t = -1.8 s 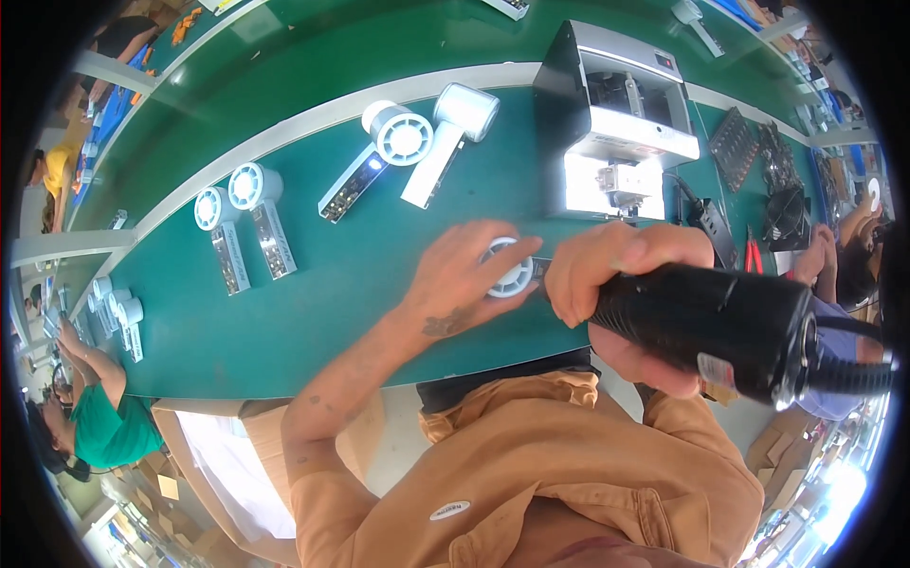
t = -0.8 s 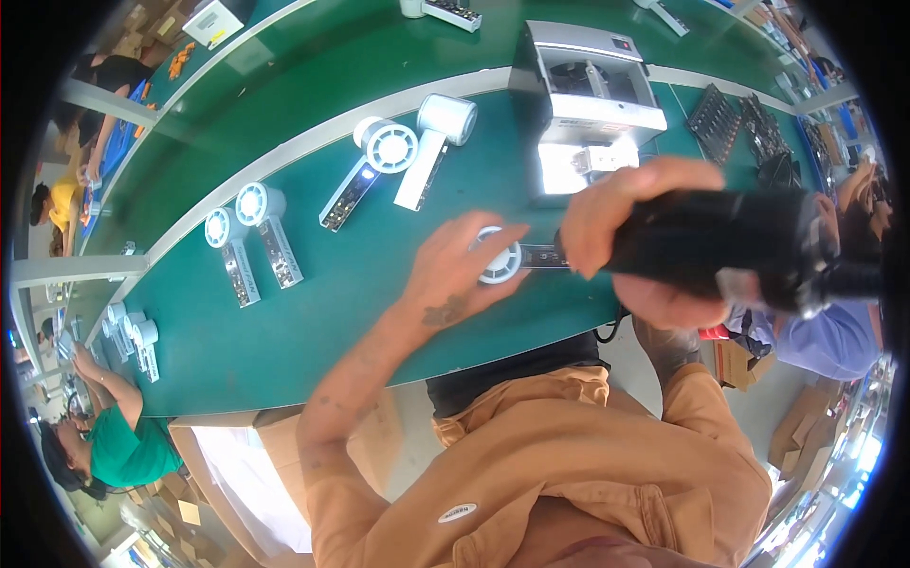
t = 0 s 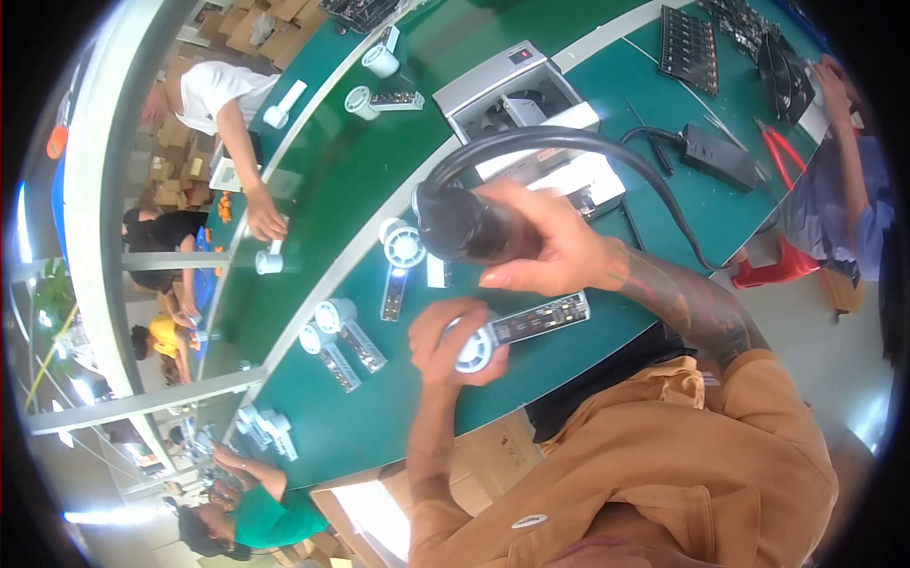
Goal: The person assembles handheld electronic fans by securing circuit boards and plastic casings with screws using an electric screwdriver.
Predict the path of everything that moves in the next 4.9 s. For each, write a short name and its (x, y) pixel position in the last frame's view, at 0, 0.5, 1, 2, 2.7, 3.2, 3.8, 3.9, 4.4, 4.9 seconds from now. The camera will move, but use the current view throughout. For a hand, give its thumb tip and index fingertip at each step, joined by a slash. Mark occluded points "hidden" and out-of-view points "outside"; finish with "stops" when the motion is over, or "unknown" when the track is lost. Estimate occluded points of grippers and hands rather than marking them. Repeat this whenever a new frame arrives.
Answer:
black electric screwdriver: (472, 227) (477, 212) (486, 212) (541, 195) (526, 202) (533, 203) (535, 199) (533, 194) (738, 164) (595, 81)
pale blue handheld fan with open handle: (509, 331) (322, 244) (354, 195) (316, 204) stops
pale blue handheld fan with open handle: (380, 102) (380, 102) (380, 102) (380, 102) (380, 102) (343, 132) (479, 307) (492, 300) (528, 272) (533, 270)
left hand: (507, 336)/(483, 311) (292, 267)/(299, 242) (357, 205)/(333, 191) (543, 246)/(512, 168) (331, 150)/(298, 107) (347, 157)/(331, 134) (479, 319)/(453, 293) (492, 311)/(464, 288) (523, 296)/(522, 279) (517, 304)/(528, 286)
right hand: (489, 294)/(460, 207) (487, 275)/(467, 208) (488, 271)/(475, 211) (534, 258)/(506, 184) (522, 264)/(494, 195) (528, 269)/(503, 197) (532, 266)/(501, 203) (524, 263)/(494, 203) (829, 194)/(696, 100) (604, 109)/(538, 67)

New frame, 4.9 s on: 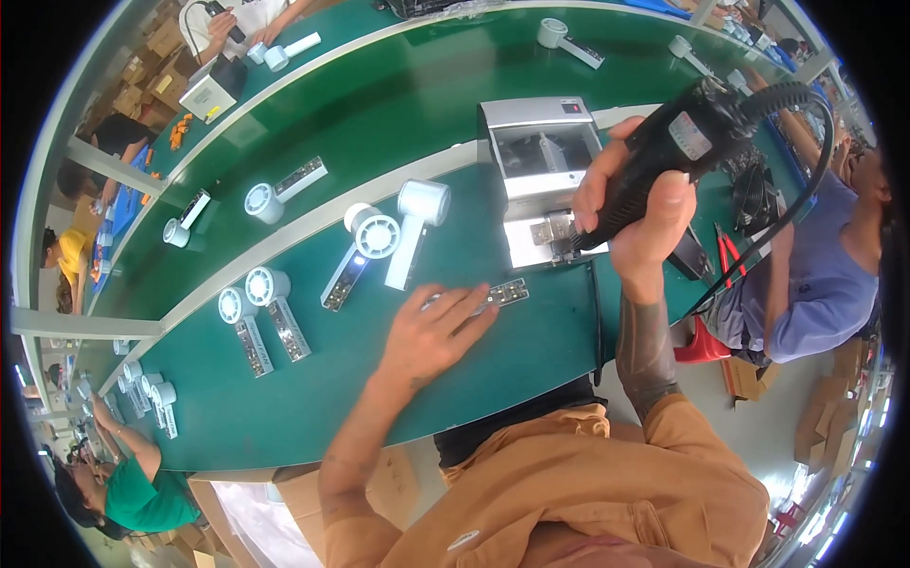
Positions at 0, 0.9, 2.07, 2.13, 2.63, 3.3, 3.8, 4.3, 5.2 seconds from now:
black electric screwdriver: (661, 159) (598, 189) (635, 213) (663, 217) (650, 165) (618, 196) (615, 197) (615, 199) (639, 258)
right hand: (680, 181)/(607, 127) (612, 221)/(540, 162) (682, 254)/(568, 195) (730, 254)/(608, 181) (668, 212)/(591, 125) (660, 228)/(553, 169) (646, 227)/(547, 175) (653, 231)/(554, 175) (674, 324)/(587, 223)

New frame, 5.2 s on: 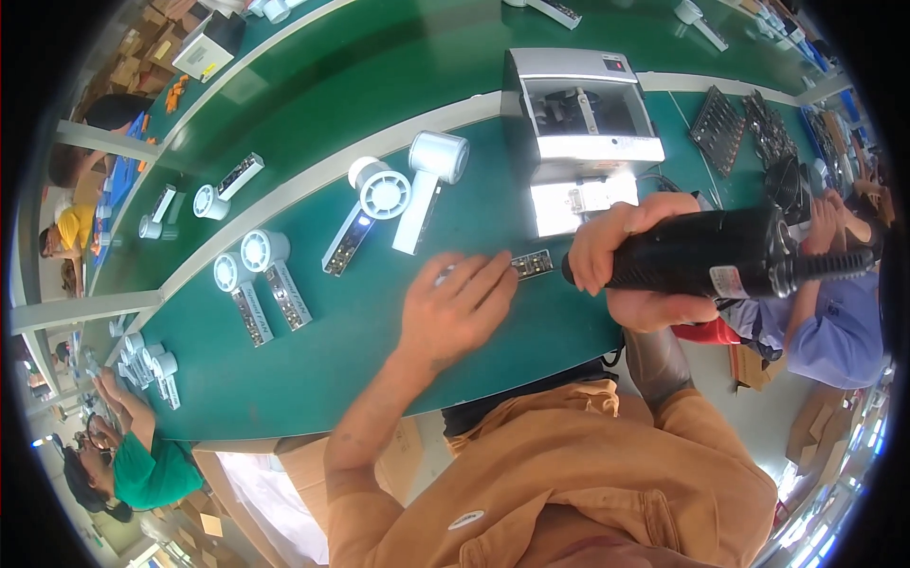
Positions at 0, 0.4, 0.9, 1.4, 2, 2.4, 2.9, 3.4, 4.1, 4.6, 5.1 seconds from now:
black electric screwdriver: (690, 256) (673, 253) (711, 217) (723, 142) (699, 170) (680, 193) (652, 200) (641, 221) (607, 222) (734, 223) (739, 222)
pale blue handheld fan with open handle: (518, 266) (517, 266) (512, 266) (489, 276) (491, 280) (511, 291) (504, 293) (502, 294) (497, 298) (516, 290) (517, 289)
left hand: (500, 286)/(507, 273) (500, 286)/(507, 273) (492, 282)/(500, 272) (474, 280)/(474, 259) (476, 291)/(480, 263) (510, 311)/(510, 262) (510, 310)/(510, 261) (511, 309)/(512, 265) (510, 305)/(512, 270) stops
right hand: (715, 338)/(634, 204) (665, 344)/(591, 216) (788, 259)/(684, 149) (762, 170)/(670, 67) (744, 218)/(620, 121) (744, 246)/(596, 128) (686, 267)/(560, 147) (655, 294)/(539, 166) (596, 314)/(509, 188) (808, 293)/(728, 153) (748, 287)/(702, 121)

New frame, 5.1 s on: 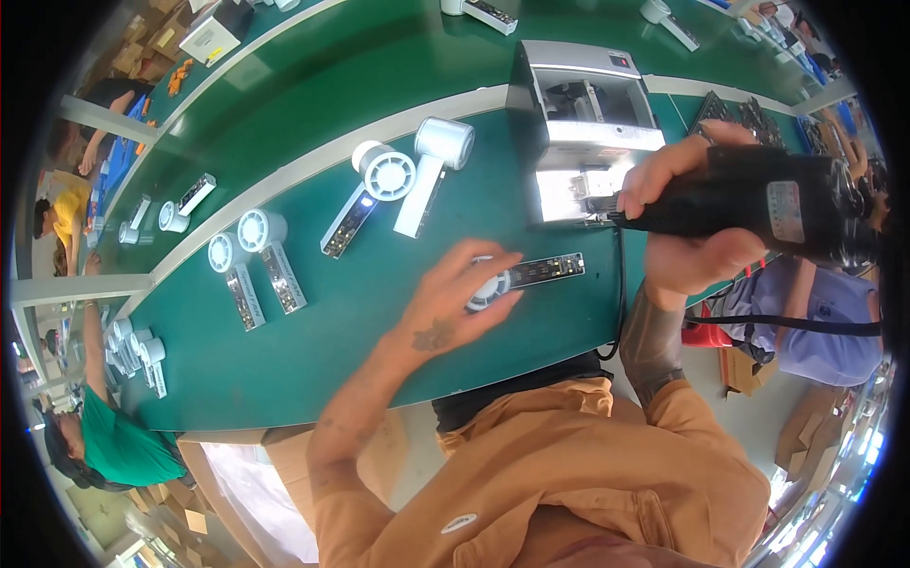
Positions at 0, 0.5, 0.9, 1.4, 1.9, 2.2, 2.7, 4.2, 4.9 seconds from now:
black electric screwdriver: (739, 199) (709, 162) (677, 179) (647, 194) (657, 198) (652, 203) (656, 288) (519, 133) (485, 132)
pale blue handheld fan with open handle: (518, 277) (518, 276) (514, 276) (504, 281) (506, 280) (507, 282) (498, 290) (494, 284) (301, 122)
left hand: (510, 297)/(518, 258) (512, 300)/(518, 259) (511, 303)/(518, 259) (511, 303)/(517, 262) (511, 303)/(517, 262) (512, 305)/(518, 264) (508, 307)/(517, 267) (483, 300)/(492, 268) (256, 137)/(255, 125)
right hand: (753, 251)/(703, 112) (782, 191)/(666, 104) (749, 211)/(616, 118) (703, 242)/(560, 142) (735, 250)/(582, 144) (721, 261)/(572, 157) (625, 387)/(548, 243) (496, 189)/(493, 153) (494, 178)/(482, 127)

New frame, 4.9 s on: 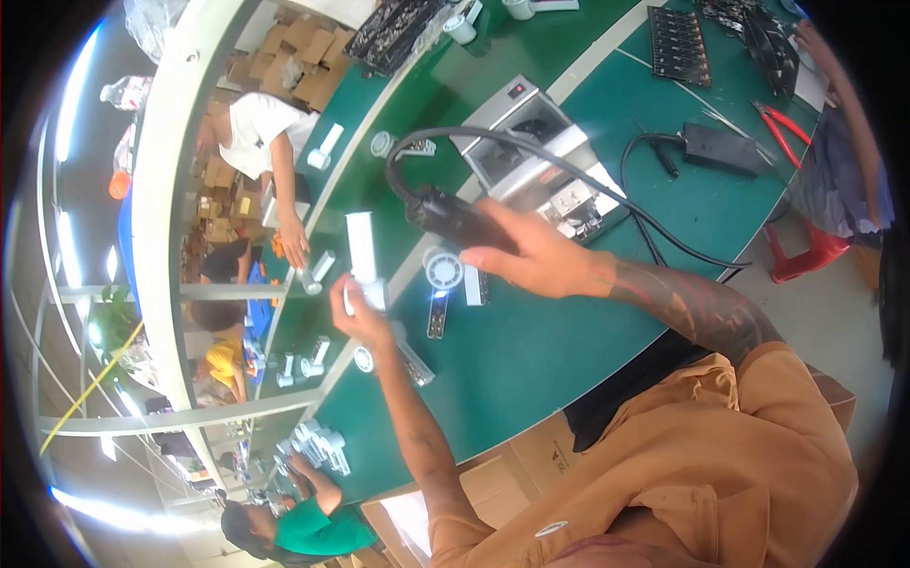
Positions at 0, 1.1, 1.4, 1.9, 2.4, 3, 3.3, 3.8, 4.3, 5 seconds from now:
black electric screwdriver: (458, 227) (451, 225) (461, 233) (454, 239) (459, 232) (462, 227) (455, 224) (529, 141) (482, 102) (521, 141)
pale blue handheld fan with open handle: (400, 145) (400, 145) (400, 145) (386, 162) (424, 283) (509, 339) (559, 306) (553, 313) (554, 287) (555, 280)
left hand: (350, 282)/(347, 273) (400, 211)/(386, 197) (409, 176)/(406, 153) (392, 177)/(391, 171) (418, 311)/(420, 307) (584, 312)/(581, 289) (553, 345)/(555, 319) (552, 325)/(551, 316) (559, 304)/(556, 297) (559, 307)/(554, 298)
right hand: (470, 260)/(464, 218) (469, 263)/(465, 222) (470, 266)/(466, 226) (464, 275)/(457, 233) (469, 265)/(466, 226) (470, 263)/(467, 228) (471, 262)/(464, 226) (540, 186)/(509, 191) (481, 154)/(483, 136) (520, 168)/(509, 170)

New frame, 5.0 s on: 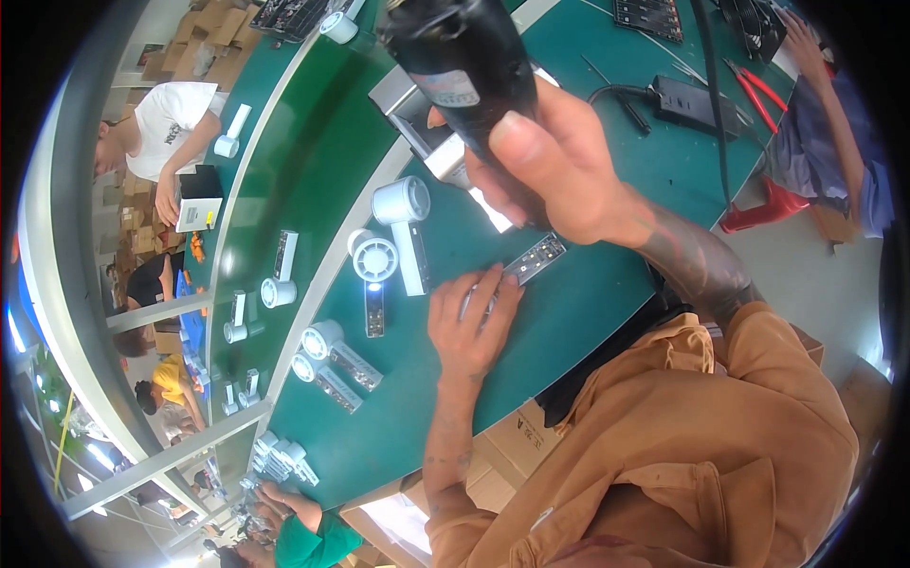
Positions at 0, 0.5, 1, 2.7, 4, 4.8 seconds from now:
black electric screwdriver: (476, 92) (498, 93) (489, 107) (498, 95) (559, 143) (627, 210)
right hand: (480, 133)/(454, 135) (535, 122)/(448, 116) (526, 139)/(441, 129) (522, 73)/(449, 106) (597, 224)/(489, 168) (599, 321)/(531, 173)

